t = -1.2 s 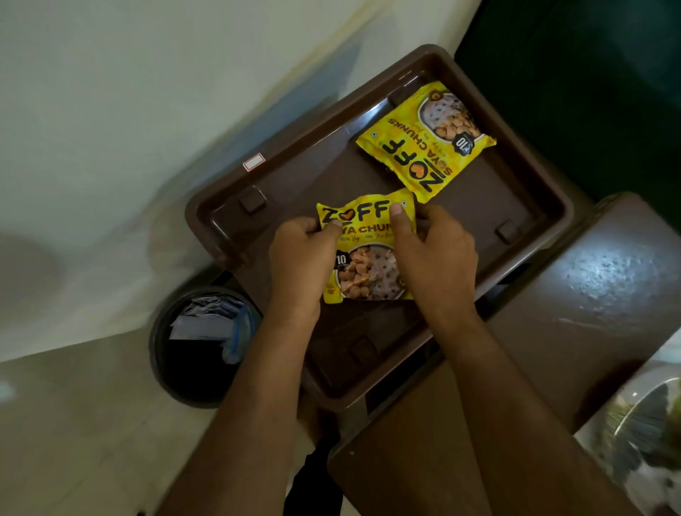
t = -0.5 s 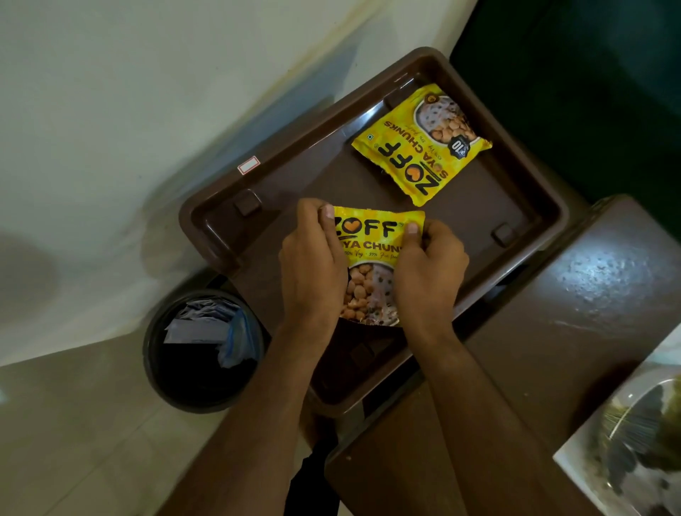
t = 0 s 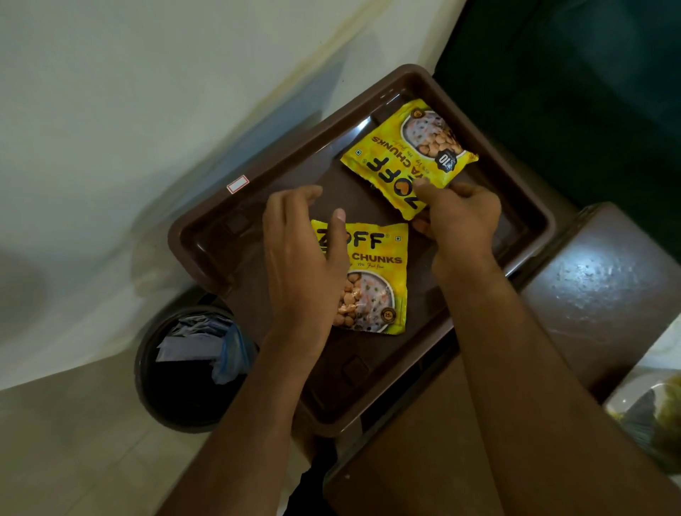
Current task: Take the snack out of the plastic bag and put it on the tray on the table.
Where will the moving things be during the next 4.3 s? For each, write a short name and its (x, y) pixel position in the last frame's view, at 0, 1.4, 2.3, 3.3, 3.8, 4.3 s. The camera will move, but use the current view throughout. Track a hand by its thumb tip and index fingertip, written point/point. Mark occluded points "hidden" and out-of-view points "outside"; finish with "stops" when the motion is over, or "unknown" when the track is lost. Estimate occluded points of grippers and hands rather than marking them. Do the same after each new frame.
yellow Zoff soya chunks packet: (359, 277) (359, 277) (359, 277) (347, 280) (556, 401) outside
yellow Zoff soya chunks packet: (410, 157) (416, 235) (442, 257) (473, 329) outside outside
left hand: (335, 207)/(319, 192) (396, 239)/(391, 223) (402, 249)/(365, 236) (349, 249)/(353, 255) (588, 382)/(565, 361) outside
right hand: (417, 180)/(437, 185) (405, 259)/(411, 228) (443, 246)/(438, 243) (479, 302)/(476, 298) outside/(679, 399) outside

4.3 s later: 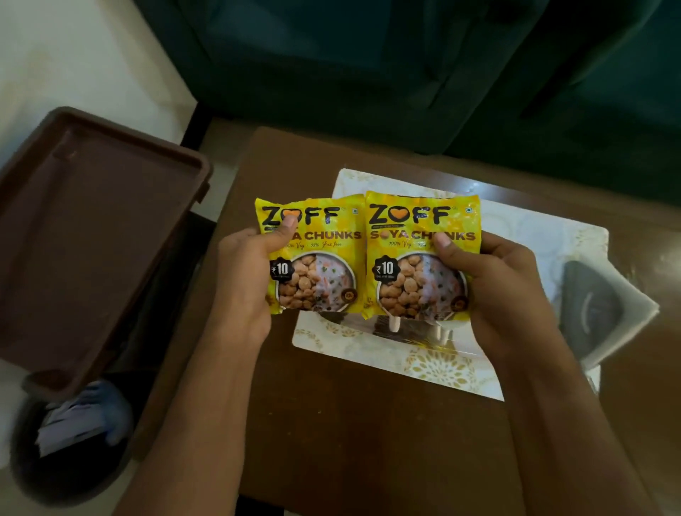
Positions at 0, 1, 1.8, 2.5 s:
yellow Zoff soya chunks packet: (314, 255) (350, 251) (356, 258) (353, 259)
yellow Zoff soya chunks packet: (421, 256) (544, 286) (517, 295) (516, 291)
left hand: (301, 217)/(304, 226) (349, 218)/(342, 222) (352, 231)/(334, 229) (381, 259)/(362, 218)
right hand: (438, 239)/(433, 235) (557, 272)/(556, 264) (531, 285)/(572, 265) (490, 290)/(510, 259)

